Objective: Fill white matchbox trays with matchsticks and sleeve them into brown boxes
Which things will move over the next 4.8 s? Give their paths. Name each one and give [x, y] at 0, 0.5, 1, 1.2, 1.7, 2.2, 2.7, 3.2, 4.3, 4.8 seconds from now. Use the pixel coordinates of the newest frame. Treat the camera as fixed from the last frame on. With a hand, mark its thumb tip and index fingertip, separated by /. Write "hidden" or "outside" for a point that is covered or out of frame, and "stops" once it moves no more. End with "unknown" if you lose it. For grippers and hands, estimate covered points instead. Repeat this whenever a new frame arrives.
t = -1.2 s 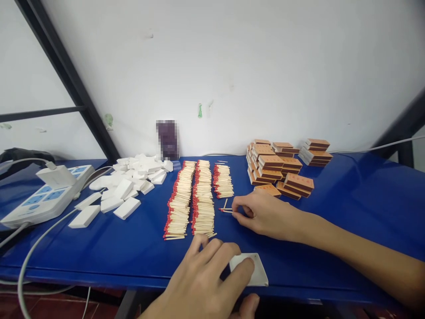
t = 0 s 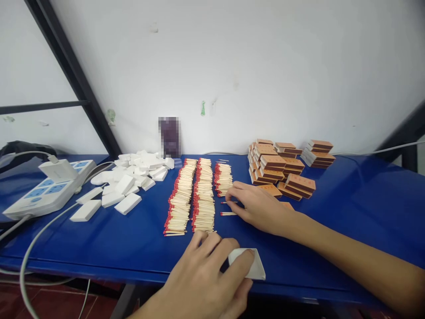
red-tipped matchstick: [228, 201] [229, 198] [228, 200] [228, 201] [229, 214] stops
red-tipped matchstick: hidden hidden hidden hidden [225, 197] [226, 196] [227, 206] [231, 215] stops
red-tipped matchstick: hidden hidden hidden hidden hidden hidden hidden [227, 195] [227, 198] [227, 204]
left hand: [240, 272]/[253, 254] [247, 277]/[254, 260] [247, 282]/[254, 260] [248, 280]/[253, 259] [249, 280]/[252, 262] [250, 282]/[252, 261] [250, 282]/[251, 264] [251, 282]/[250, 266] stops
right hand: [231, 200]/[230, 205] [230, 197]/[226, 198] [230, 197]/[230, 203] [229, 198]/[230, 204] [228, 210]/[233, 217] [230, 196]/[230, 201] [233, 204]/[235, 210] [228, 217]/[238, 219] [234, 198]/[236, 203] [236, 204]/[237, 207]

